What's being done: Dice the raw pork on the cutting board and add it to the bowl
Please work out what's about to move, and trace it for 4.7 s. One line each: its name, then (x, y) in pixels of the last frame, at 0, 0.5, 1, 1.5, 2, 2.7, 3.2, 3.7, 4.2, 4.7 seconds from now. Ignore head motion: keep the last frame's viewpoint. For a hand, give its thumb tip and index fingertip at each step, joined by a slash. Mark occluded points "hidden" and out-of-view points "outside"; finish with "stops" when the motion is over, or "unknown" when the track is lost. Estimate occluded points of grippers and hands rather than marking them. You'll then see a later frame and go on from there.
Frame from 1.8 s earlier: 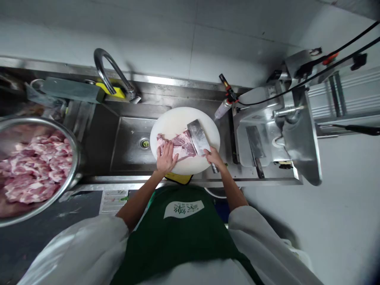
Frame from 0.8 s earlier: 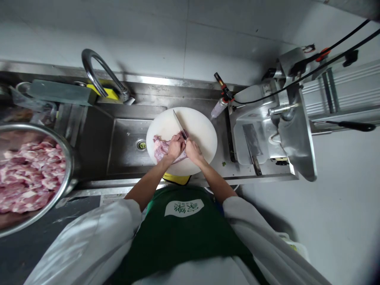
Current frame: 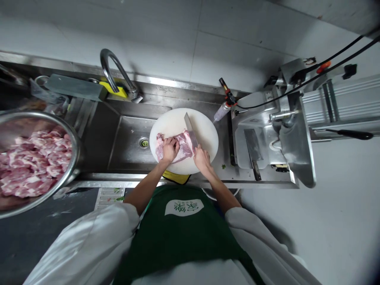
steel cleaver: (191, 132) (195, 139) (187, 120) (197, 113) (201, 143) (205, 140) (187, 122) (185, 121) (193, 142) (183, 141)
right hand: (197, 149)/(196, 149) (200, 152)/(200, 154) (190, 138)/(191, 137) (200, 136)/(200, 136) (207, 157)/(207, 158) (211, 158)/(211, 159) (193, 135)/(193, 134) (188, 134)/(188, 133) (200, 159)/(200, 158) (191, 160)/(191, 157)

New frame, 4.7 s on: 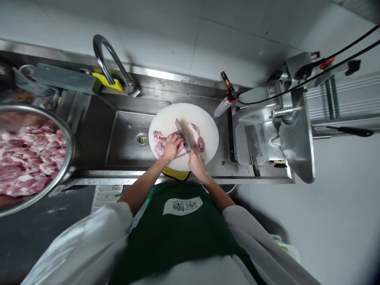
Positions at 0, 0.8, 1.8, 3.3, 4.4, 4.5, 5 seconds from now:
steel cleaver: (184, 137) (186, 136) (188, 119) (186, 130) (178, 116) (181, 129) (186, 135)
left hand: (182, 143)/(183, 143) (180, 142)/(181, 144) (174, 143)/(176, 143) (169, 150)/(172, 146) (169, 150)/(170, 146) (169, 149)/(170, 146) (173, 143)/(174, 139)
right hand: (193, 156)/(191, 153) (191, 153)/(190, 152) (193, 131)/(193, 132) (193, 149)/(193, 145) (187, 138)/(188, 135) (189, 144)/(190, 139) (194, 152)/(195, 149)

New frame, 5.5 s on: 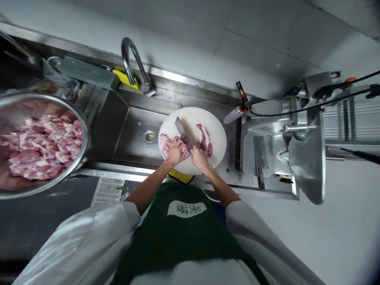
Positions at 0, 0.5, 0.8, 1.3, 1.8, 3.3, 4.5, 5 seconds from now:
steel cleaver: (184, 135) (189, 145) (182, 135) (200, 127) (197, 106) (204, 124) (185, 142) (177, 135)
left hand: (186, 150)/(187, 150) (185, 148)/(186, 149) (184, 146)/(184, 147) (178, 151)/(179, 149) (176, 152)/(178, 151) (177, 152)/(177, 152) (183, 148)/(184, 149) (181, 146)/(183, 146)
right hand: (195, 156)/(195, 156) (195, 161)/(194, 161) (190, 154)/(189, 152) (204, 145)/(205, 144) (198, 143)/(201, 138) (205, 152)/(205, 151) (194, 157)/(191, 156) (189, 152)/(189, 152)

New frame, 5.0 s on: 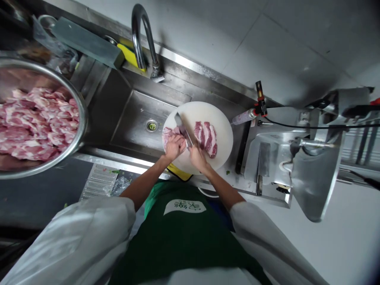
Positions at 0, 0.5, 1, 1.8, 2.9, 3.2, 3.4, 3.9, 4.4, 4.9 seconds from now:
steel cleaver: (184, 131) (208, 127) (208, 126) (208, 125) (189, 146) (184, 137) (185, 137) (187, 142) (210, 131) (184, 134)
left hand: (186, 144)/(188, 144) (178, 150)/(180, 148) (157, 153)/(157, 152) (179, 147)/(180, 145) (184, 145)/(185, 145) (183, 145)/(184, 146) (183, 145)/(184, 147) (183, 146)/(184, 148) (176, 151)/(177, 151) (154, 158)/(155, 157)
right hand: (194, 152)/(193, 151) (208, 148)/(208, 147) unknown

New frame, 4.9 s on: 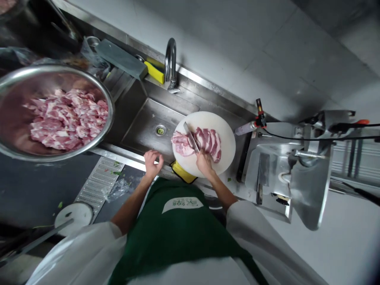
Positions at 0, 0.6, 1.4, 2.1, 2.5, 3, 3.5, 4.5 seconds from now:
steel cleaver: (192, 139) (219, 134) (211, 161) (190, 148) (192, 151) (189, 143) (188, 144) (187, 146)
left hand: (164, 157)/(164, 157) (177, 154)/(178, 153) (180, 153)/(181, 150) (187, 147)/(188, 148) (186, 149)/(188, 149) (187, 149)/(188, 149) (181, 152)/(182, 151) (160, 152)/(160, 151)
right hand: (197, 156)/(197, 154) (217, 155)/(216, 155) (215, 179)/(214, 180) (196, 166)/(196, 163) (195, 161)/(195, 160) (194, 159)/(193, 159) unknown

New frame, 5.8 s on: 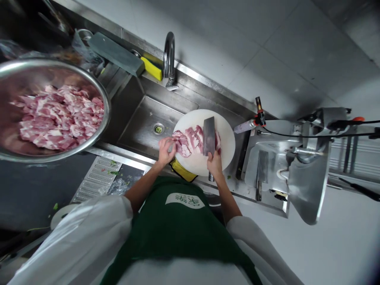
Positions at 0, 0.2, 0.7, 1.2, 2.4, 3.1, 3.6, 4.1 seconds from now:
steel cleaver: (215, 119) (221, 115) (185, 142) (182, 133) (184, 137) (201, 143) stops
raw pork slab: (180, 143) (180, 142) (175, 144) (176, 143) (177, 148) (177, 149) (166, 160) (137, 148)
left hand: (174, 145)/(175, 143) (156, 146)/(156, 144) (181, 143)/(180, 132) (181, 144)/(179, 132) (174, 147)/(169, 145) (180, 147)/(178, 143) (161, 163)/(159, 153) (130, 147)/(126, 147)

